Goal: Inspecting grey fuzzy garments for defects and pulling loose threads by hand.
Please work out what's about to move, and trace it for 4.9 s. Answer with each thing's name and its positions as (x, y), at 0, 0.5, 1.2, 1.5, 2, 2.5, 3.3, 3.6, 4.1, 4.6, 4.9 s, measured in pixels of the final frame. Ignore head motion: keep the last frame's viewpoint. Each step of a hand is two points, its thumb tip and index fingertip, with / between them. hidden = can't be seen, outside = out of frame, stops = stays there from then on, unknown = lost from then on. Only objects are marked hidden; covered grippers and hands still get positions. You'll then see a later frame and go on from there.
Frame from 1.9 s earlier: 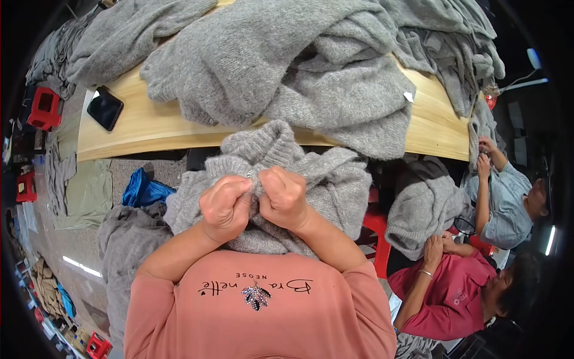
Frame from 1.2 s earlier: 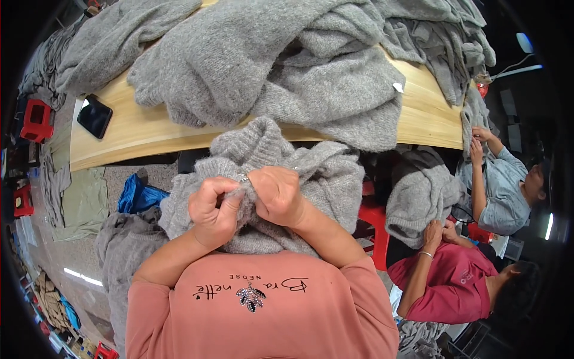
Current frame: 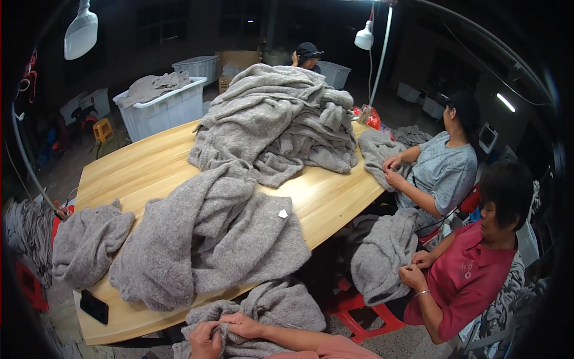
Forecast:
grey fuzzy knit cardigan: (256, 321) (251, 324) (252, 324) (256, 324) (254, 322) (255, 321) (254, 320) (253, 321) (255, 320) (254, 320) (265, 313)
left hand: (219, 331)/(217, 325) (220, 329)/(220, 326) (215, 329)/(217, 328) (215, 331)/(218, 330) (219, 335)/(218, 336) (220, 334)/(220, 333) (220, 333)/(221, 336) (225, 336)/(224, 337) (213, 330)/(214, 332) (217, 329)/(216, 330) (180, 319)/(184, 316)
right hand: (228, 329)/(219, 328) (226, 324)/(223, 329) (226, 330)/(229, 329) (227, 331)/(229, 330) (232, 331)/(222, 330) (222, 335)/(223, 334) (224, 336)/(223, 336) (225, 335)/(222, 331) (243, 339)/(234, 332) (233, 333)/(224, 325) (231, 332)/(232, 327)

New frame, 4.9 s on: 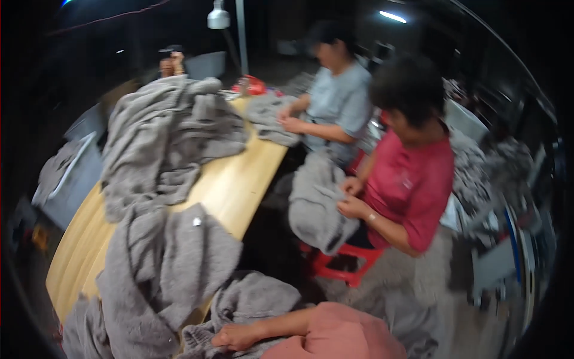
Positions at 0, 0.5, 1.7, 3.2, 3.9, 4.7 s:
grey fuzzy knit cardigan: (240, 316) (246, 317) (250, 320) (244, 324) (241, 325) (218, 348)
left hand: outside/(181, 355) outside/(204, 358) (206, 357)/(208, 357) (200, 354)/(202, 358) (205, 354)/(206, 355) outside
right hand: (225, 348)/(223, 344) outside (214, 357)/(212, 355) (207, 351)/(208, 348) (212, 347)/(205, 346) (223, 353)/(219, 353)

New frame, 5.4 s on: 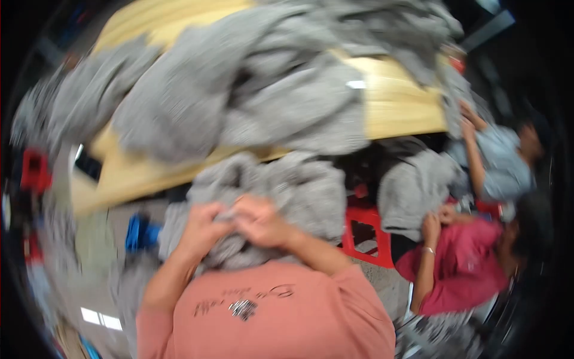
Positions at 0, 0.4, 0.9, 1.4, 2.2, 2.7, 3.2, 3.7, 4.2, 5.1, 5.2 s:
grey fuzzy knit cardigan: (260, 205) (283, 210) (270, 200) (283, 212) (248, 215) (288, 212) (284, 207) (285, 207) (281, 207) stops
left hand: (232, 228)/(231, 222) (217, 206)/(222, 202) (158, 185)/(181, 179) (144, 192)/(160, 174) (236, 216)/(237, 219) (206, 207)/(208, 203) (204, 205)/(204, 211) (200, 208)/(199, 216) (196, 188)/(199, 190) (205, 182)/(206, 186) (201, 180)/(203, 185)
right hand: (238, 221)/(233, 215) (219, 211)/(225, 207) (242, 201)/(243, 195) (250, 231)/(251, 229) (251, 233)/(248, 228) (229, 220)/(235, 221) (224, 213)/(227, 208) (222, 219)/(226, 215) (210, 204)/(217, 201) (223, 197)/(224, 195) (219, 197)/(222, 195)

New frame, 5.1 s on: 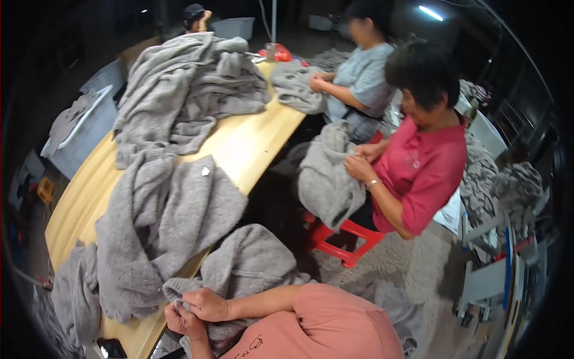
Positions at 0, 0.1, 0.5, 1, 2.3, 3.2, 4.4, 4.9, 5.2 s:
grey fuzzy knit cardigan: (233, 283) (230, 284) (229, 282) (230, 279) (230, 280) (208, 297) (206, 292) (221, 288) (219, 285)
left hand: (175, 303)/(178, 305) (172, 303)/(176, 306) (175, 305)/(177, 307) (185, 311)/(182, 312) (184, 310)/(184, 312) (190, 312)/(185, 305) (197, 305)/(197, 303) (209, 314)/(206, 314) (199, 314)/(195, 311)
right hand: (190, 304)/(190, 303) (187, 305)/(188, 304) (189, 301)/(188, 299) (197, 307)/(195, 304) (196, 304)/(195, 302) (208, 304)/(199, 300) (204, 304)/(202, 298) (204, 313)/(205, 309) (200, 307)/(202, 305)

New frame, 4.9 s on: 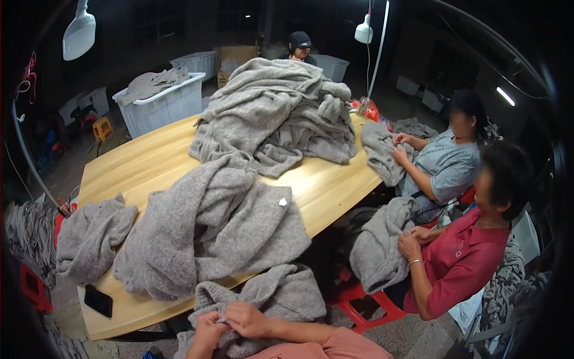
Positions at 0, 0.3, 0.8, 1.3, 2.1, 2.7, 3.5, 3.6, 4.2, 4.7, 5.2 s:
grey fuzzy knit cardigan: (256, 308) (256, 304) (258, 303) (258, 305) (257, 304) (256, 304) (256, 306) (256, 307) (264, 302) (269, 303) (269, 304)
left hand: (230, 324)/(228, 323) (221, 320)/(219, 315) (219, 318)/(220, 317) (225, 323)/(225, 321) (222, 318)/(223, 313) (211, 309)/(213, 306) (226, 317)/(227, 314) (225, 315)/(225, 313) (213, 316)/(214, 313) stops
right hand: (228, 322)/(230, 319) (227, 315)/(229, 314) (224, 319)/(229, 317) (224, 317)/(226, 316) (248, 311)/(239, 297) (239, 320)/(231, 316) (235, 318)/(233, 315) (234, 319)/(233, 317) (227, 317)/(222, 313) (227, 321)/(224, 318) (230, 324)/(229, 321)

